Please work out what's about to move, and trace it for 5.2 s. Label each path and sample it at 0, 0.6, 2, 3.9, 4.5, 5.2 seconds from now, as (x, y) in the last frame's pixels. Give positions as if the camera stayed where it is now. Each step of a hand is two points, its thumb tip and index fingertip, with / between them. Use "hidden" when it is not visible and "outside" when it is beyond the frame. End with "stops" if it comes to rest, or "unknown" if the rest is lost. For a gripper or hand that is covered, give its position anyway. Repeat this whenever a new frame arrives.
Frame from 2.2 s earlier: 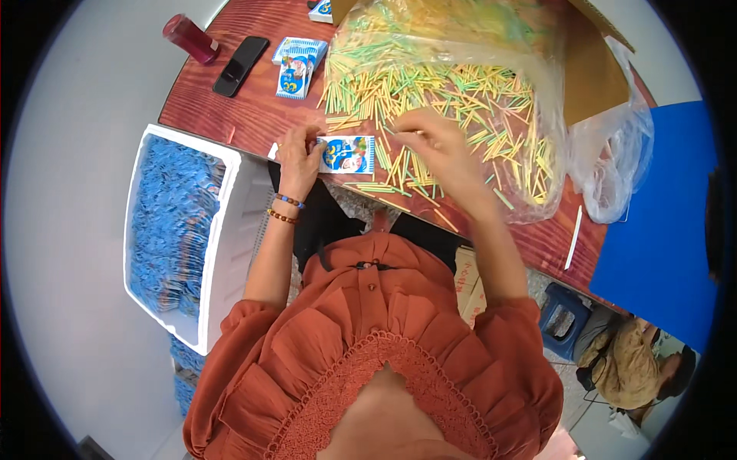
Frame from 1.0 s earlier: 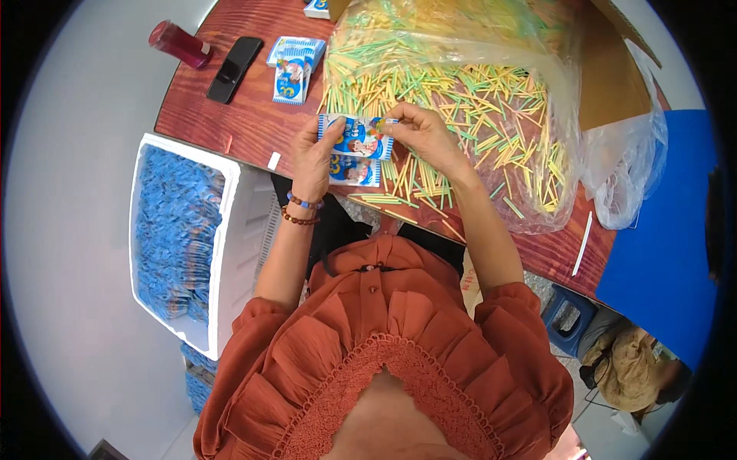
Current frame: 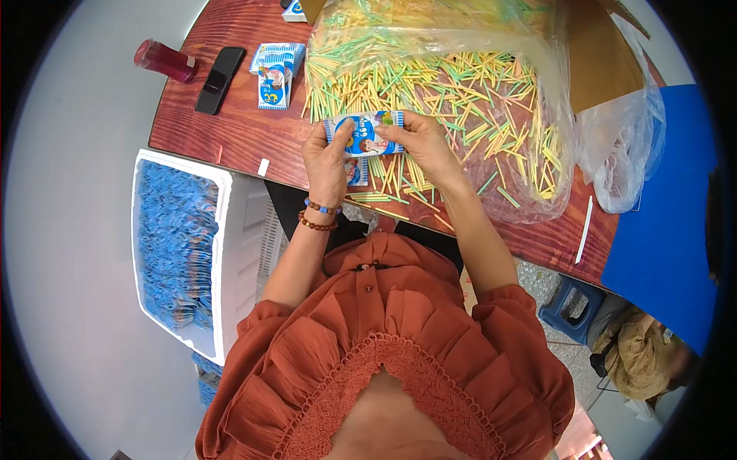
bunch of colorful candy straws: hidden hidden hidden hidden (484, 56) (473, 97)
large clear plastic bag of candy straws: (440, 58) (440, 58) (455, 32) (445, 38) stops
left hand: (347, 120)/(349, 122) (328, 114)/(345, 119) (335, 122)/(349, 135) (333, 126)/(347, 133) (333, 125)/(346, 132) (351, 114)/(362, 123)
right hand: (380, 128)/(376, 130) (411, 111)/(397, 111) (458, 28)/(452, 20) (451, 61)/(461, 63) (480, 57)/(481, 60) (462, 88)/(456, 88)

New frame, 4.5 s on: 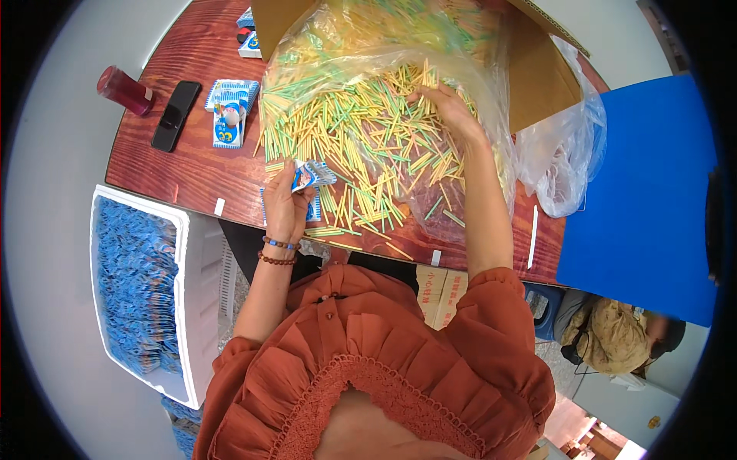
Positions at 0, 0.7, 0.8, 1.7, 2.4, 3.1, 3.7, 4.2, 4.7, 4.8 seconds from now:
blue and white candy packet: (307, 176) (323, 163) (322, 161) (324, 98) (331, 127) (339, 129) (340, 126) (308, 118) (226, 131) (224, 134)
bunch of colorful candy straws: (427, 87) (417, 128) (414, 133) (368, 135) (389, 105) (383, 106) (360, 110) hidden hidden hidden
left hand: (287, 163)/(299, 169) (303, 152)/(314, 160) (304, 146)/(316, 153) (309, 104)/(334, 104) (298, 118)/(318, 121) (315, 120)/(334, 125) (315, 124)/(333, 118) (286, 120)/(304, 107) (217, 147)/(219, 141) (214, 151)/(212, 148)
right hand: (423, 89)/(424, 91) (407, 120)/(401, 120) (405, 127)/(397, 125) (363, 130)/(354, 120) (386, 95)/(360, 85) (373, 99)/(349, 96) (378, 98)/(359, 76) (401, 99)/(381, 89) (245, 113)/(251, 120) (233, 114)/(242, 116)

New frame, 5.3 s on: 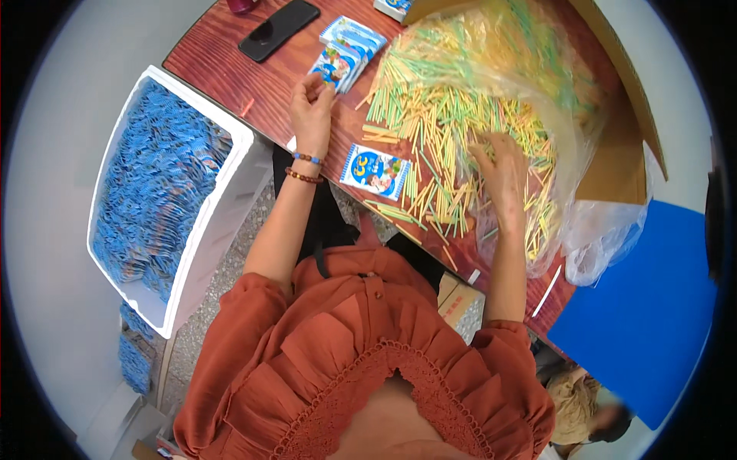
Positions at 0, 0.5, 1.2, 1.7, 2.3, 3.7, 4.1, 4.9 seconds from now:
blue and white candy packet: (374, 170) (380, 167) (431, 157) (431, 156) (444, 155) (419, 148) (425, 151) (525, 159)
bunch of colorful candy straws: hidden hidden hidden hidden hidden hidden (517, 130) (476, 170)
left hand: (330, 86)/(321, 76) (313, 112)/(316, 106) (400, 138)/(399, 137) (400, 133)/(405, 134) (403, 130)/(411, 140) (385, 127)/(395, 140) (391, 131)/(402, 141) (505, 122)/(496, 138)
right hand: (475, 145)/(482, 141) (399, 162)/(406, 160) (438, 149)/(435, 152) (438, 155)/(429, 152) (456, 173)/(456, 156) (488, 113)/(493, 119) (511, 129)/(503, 129) (466, 169)/(461, 172)

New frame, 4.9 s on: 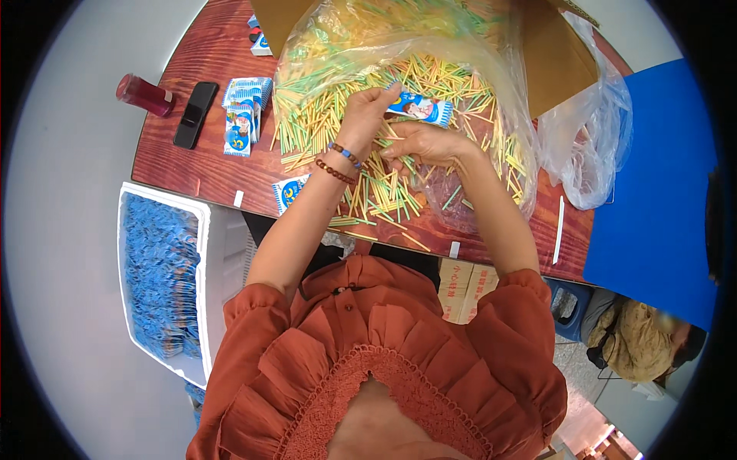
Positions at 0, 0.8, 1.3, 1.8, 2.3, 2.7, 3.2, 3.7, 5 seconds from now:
blue and white candy packet: (417, 107) (348, 87) (354, 114) (345, 115) (346, 106) (334, 102) (269, 122) (235, 143) (235, 143)
blue and white candy packet: (293, 193) (293, 193) (293, 193) (293, 193) (293, 193) (293, 193) (293, 193) (293, 193) (273, 173)
bunch of colorful candy straws: (394, 144) (375, 125) (415, 90) (388, 94) hidden hidden hidden hidden hidden
left hand: (396, 83)/(399, 103) (328, 101)/(348, 108) (322, 112)/(340, 109) (322, 110)/(343, 105) (322, 109)/(344, 94) (315, 111)/(332, 96) (263, 130)/(264, 118) (241, 153)/(232, 149) (293, 159)/(292, 155)
right hand: (382, 148)/(381, 153) (369, 122)/(360, 120) (408, 81)/(389, 70) (382, 85)/(362, 71) (372, 70)/(354, 51) (349, 63)/(336, 48) (314, 95)/(310, 96) (257, 119)/(272, 117) (323, 146)/(324, 145)

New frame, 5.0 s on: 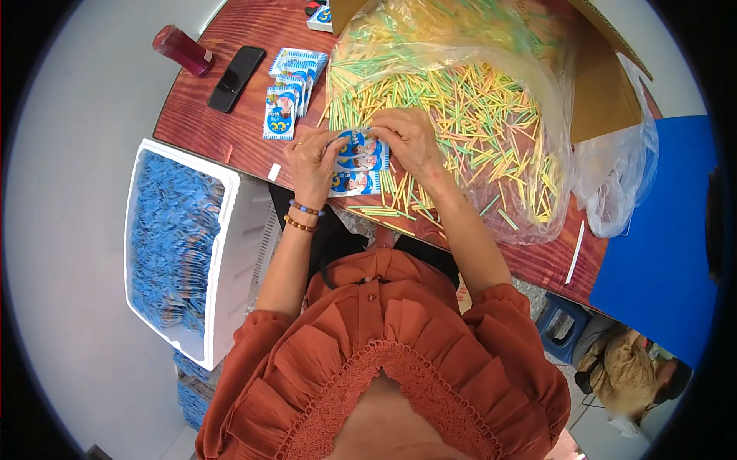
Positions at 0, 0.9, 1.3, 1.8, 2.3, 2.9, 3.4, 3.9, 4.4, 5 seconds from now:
blue and white candy packet: (359, 151) (374, 136) (390, 145) (372, 144) (377, 144) (383, 144) (404, 102) (403, 113) (406, 107) (285, 115)
bunch of colorful candy straws: hidden hidden hidden hidden hidden (512, 100) (445, 122) (465, 101) hidden hidden
left hand: (341, 140)/(340, 136) (349, 122)/(362, 130) (362, 128)/(374, 138) (348, 130)/(362, 138) (353, 130)/(367, 137) (360, 129)/(375, 135) (384, 101)/(407, 100) (377, 102)/(393, 99) (378, 101)/(400, 94) (268, 140)/(264, 134)
right hand: (376, 133)/(376, 132) (421, 135)/(415, 128) (404, 165)/(398, 149) (484, 127)/(495, 95) (490, 119)/(493, 106) (507, 96)/(502, 95) (446, 111)/(434, 112) (461, 91)/(442, 85) (445, 90)/(436, 65) (292, 111)/(297, 105)

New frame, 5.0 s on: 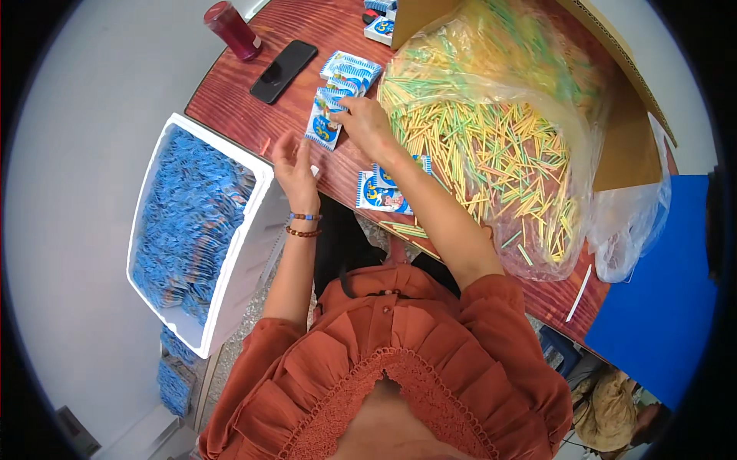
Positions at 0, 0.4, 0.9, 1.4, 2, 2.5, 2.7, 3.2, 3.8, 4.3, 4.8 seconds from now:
blue and white candy packet: (397, 171) (396, 168) (404, 167) (437, 166) (450, 169) (458, 169) (467, 173) (470, 186) (438, 168) (431, 167) (428, 163)
left hand: (306, 140)/(302, 133) (324, 142)/(311, 130) (380, 150)/(370, 140) (407, 147)/(408, 143) (406, 145)/(412, 148) (413, 144)/(425, 155) (414, 144)/(425, 155) (427, 156)/(435, 167) (393, 145)/(404, 155) (389, 146)/(401, 154) (384, 144)/(400, 150)
right hand: (335, 116)/(340, 110) (406, 157)/(411, 146) (411, 155)/(419, 149) (430, 163)/(429, 164) (441, 163)/(442, 166) (465, 181)/(469, 156) (470, 186)/(473, 165) (452, 195)/(450, 182) (534, 204)/(532, 195) (528, 194)/(529, 190) (502, 177)/(508, 155)

